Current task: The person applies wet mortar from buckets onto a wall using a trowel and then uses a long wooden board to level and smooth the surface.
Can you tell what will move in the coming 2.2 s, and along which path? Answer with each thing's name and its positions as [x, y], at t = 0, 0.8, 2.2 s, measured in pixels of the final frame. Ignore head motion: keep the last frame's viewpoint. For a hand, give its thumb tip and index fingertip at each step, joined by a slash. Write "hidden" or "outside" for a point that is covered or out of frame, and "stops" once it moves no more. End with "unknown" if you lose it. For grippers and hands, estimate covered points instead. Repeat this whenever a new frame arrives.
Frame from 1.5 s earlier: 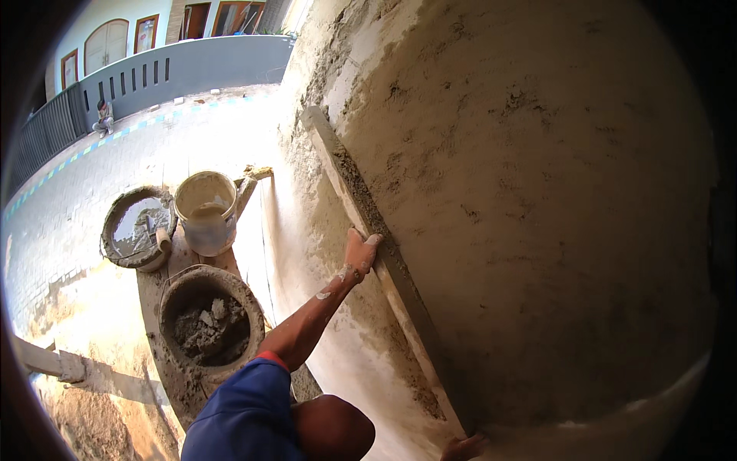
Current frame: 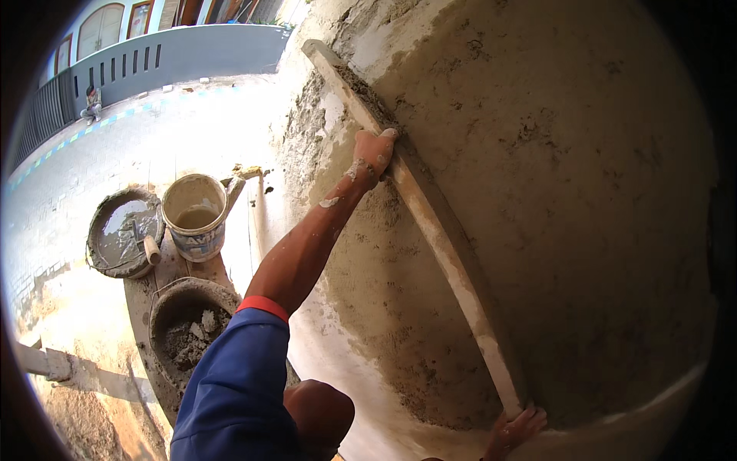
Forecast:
long wooden screed board: [433, 225] [475, 201] [446, 275]
left hand: [398, 139]/[380, 151] [423, 83]/[420, 108] [430, 217]/[407, 218]
right hand: [509, 412]/[531, 408] [538, 401]/[567, 402] [513, 449]/[530, 444]

